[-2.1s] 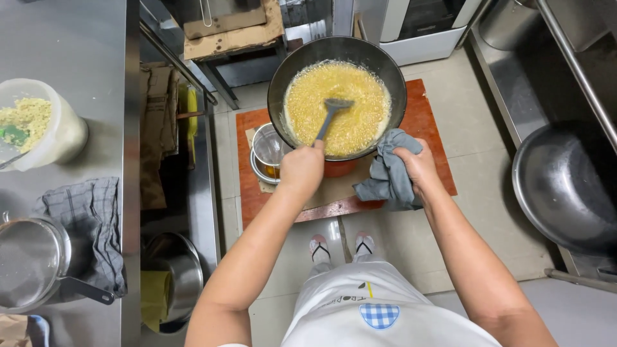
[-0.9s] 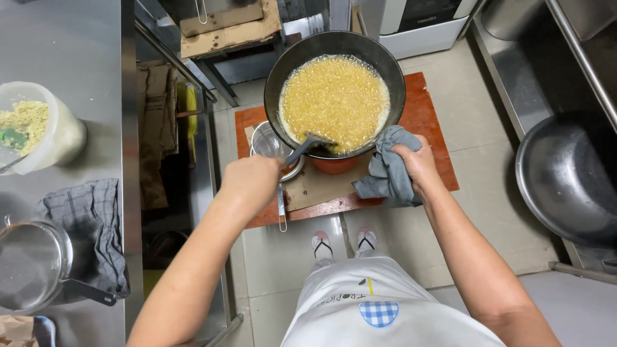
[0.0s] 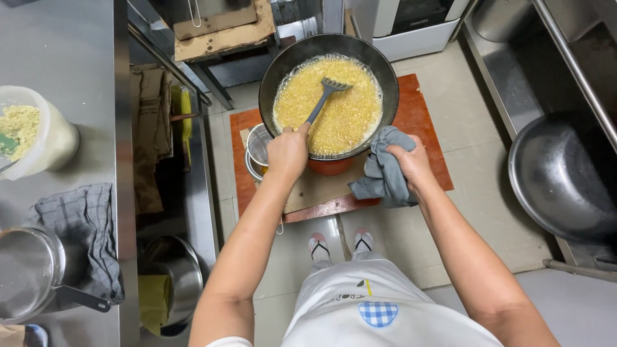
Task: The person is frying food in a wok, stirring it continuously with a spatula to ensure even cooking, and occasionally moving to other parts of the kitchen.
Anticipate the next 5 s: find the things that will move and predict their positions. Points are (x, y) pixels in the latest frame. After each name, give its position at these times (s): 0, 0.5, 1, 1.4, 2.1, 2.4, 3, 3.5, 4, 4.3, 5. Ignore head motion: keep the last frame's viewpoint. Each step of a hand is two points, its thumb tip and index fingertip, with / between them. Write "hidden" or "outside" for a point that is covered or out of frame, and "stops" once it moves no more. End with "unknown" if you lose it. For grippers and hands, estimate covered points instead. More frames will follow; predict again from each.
gray slotted spatula: (321, 102) (334, 116) (318, 145) (278, 139) (305, 125) (319, 110) (295, 109) (281, 140) (284, 157) (294, 136) (318, 102)
left hand: (306, 139)/(309, 128) (319, 147)/(322, 139) (288, 168)/(294, 162) (244, 165)/(252, 159) (282, 161)/(286, 153) (303, 142)/(304, 134) (273, 142)/(281, 137) (264, 178)/(268, 173) (251, 185)/(260, 181) (270, 169)/(275, 165) (301, 137)/(307, 131)

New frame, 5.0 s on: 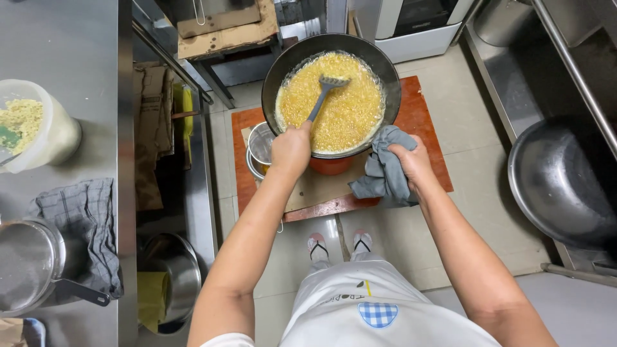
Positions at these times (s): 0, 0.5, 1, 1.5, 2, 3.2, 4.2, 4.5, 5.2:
gray slotted spatula: (320, 101) (316, 134) (285, 143) (328, 141) (331, 103) (289, 149) (316, 104) (328, 113) (304, 151)
left hand: (303, 136)/(309, 130) (290, 171)/(297, 161) (252, 171)/(261, 160) (309, 174)/(311, 166) (311, 140)/(320, 127) (257, 186)/(265, 183) (301, 140)/(307, 130) (310, 148)/(317, 139) (275, 176)/(282, 168)

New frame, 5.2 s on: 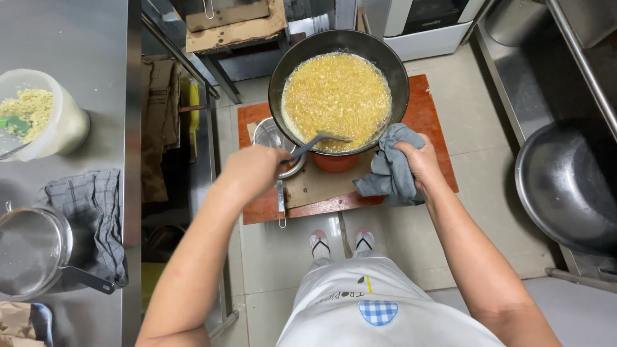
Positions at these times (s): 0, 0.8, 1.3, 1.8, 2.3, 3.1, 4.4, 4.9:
gray slotted spatula: (308, 146) (335, 132) (327, 101) (295, 126) (324, 150) (342, 111) (305, 124) (315, 122)
plain blue-gray cloth: (391, 167) (392, 167) (393, 167) (393, 168) (392, 167) (391, 167) (400, 167) (408, 172)
left hand: (279, 169)/(287, 162) (312, 161)/(316, 155) (308, 133)/(315, 124) (280, 162)/(285, 153) (304, 183)/(306, 183) (326, 148)/(331, 141) (281, 165)/(286, 155) (299, 172)/(298, 157)
right hand: (393, 142)/(406, 135) (394, 142)/(406, 135) (394, 142)/(406, 134) (393, 142)/(406, 135) (394, 141)/(407, 134) (395, 142)/(407, 135) (399, 140)/(412, 136) (416, 145)/(424, 141)

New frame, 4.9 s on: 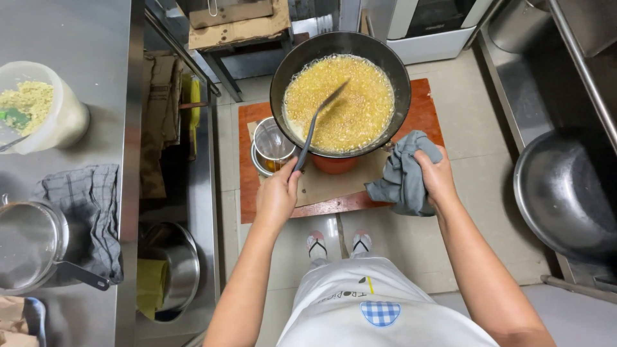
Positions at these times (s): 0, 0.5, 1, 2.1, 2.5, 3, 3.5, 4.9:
gray slotted spatula: (313, 123) (310, 113) (320, 129) (29, 278) stops
plain blue-gray cloth: (405, 175) (417, 179) (427, 200) (311, 304) outside outside outside outside
left hand: (296, 174)/(295, 158) (304, 178)/(302, 161) (312, 179)/(313, 167) (42, 305)/(47, 298) (13, 341)/(41, 326) outside outside outside
right hand: (414, 148)/(422, 145) (431, 151)/(437, 149) (446, 169)/(444, 168) (329, 276)/(329, 276) outside/(336, 344) outside outside outside

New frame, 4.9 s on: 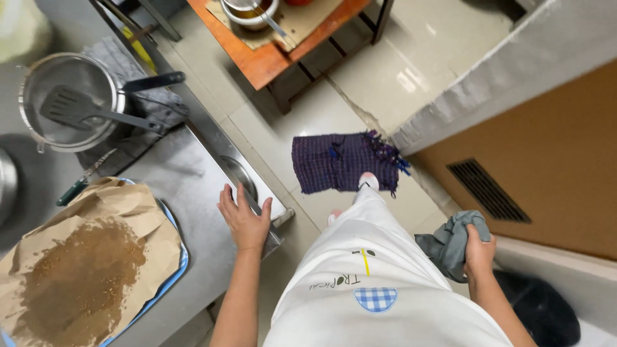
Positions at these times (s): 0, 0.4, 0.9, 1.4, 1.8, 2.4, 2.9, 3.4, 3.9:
plain blue-gray cloth: (449, 245) (446, 214) (441, 139) (439, 78) (443, 64) (454, 71) (448, 73) (427, 25) outside
left hand: (271, 199)/(240, 185) (271, 197)/(240, 183) (257, 192)/(233, 182) (252, 192)/(232, 181) (254, 192)/(229, 183) (252, 187)/(227, 182) (256, 184)/(226, 183) (212, 139)/(216, 132) (142, 128)/(161, 130)
right hand: (464, 217)/(480, 225) (443, 199)/(460, 203) (443, 121)/(450, 120) (451, 59)/(455, 54) (455, 49)/(457, 46) (465, 56)/(469, 54) (459, 58)/(464, 53) outside outside

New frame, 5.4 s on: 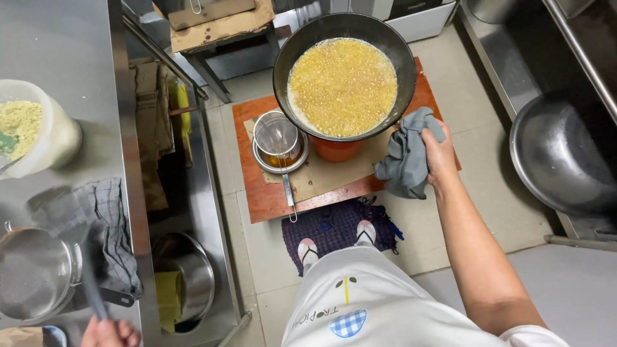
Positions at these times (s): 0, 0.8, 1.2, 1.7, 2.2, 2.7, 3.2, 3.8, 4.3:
gray slotted spatula: hidden (307, 149) (324, 132) (328, 91) (343, 94) (334, 128) (295, 126) (338, 120) (339, 86)
right hand: (422, 128)/(430, 119) (411, 126)/(416, 121) (407, 127)/(412, 121) stops

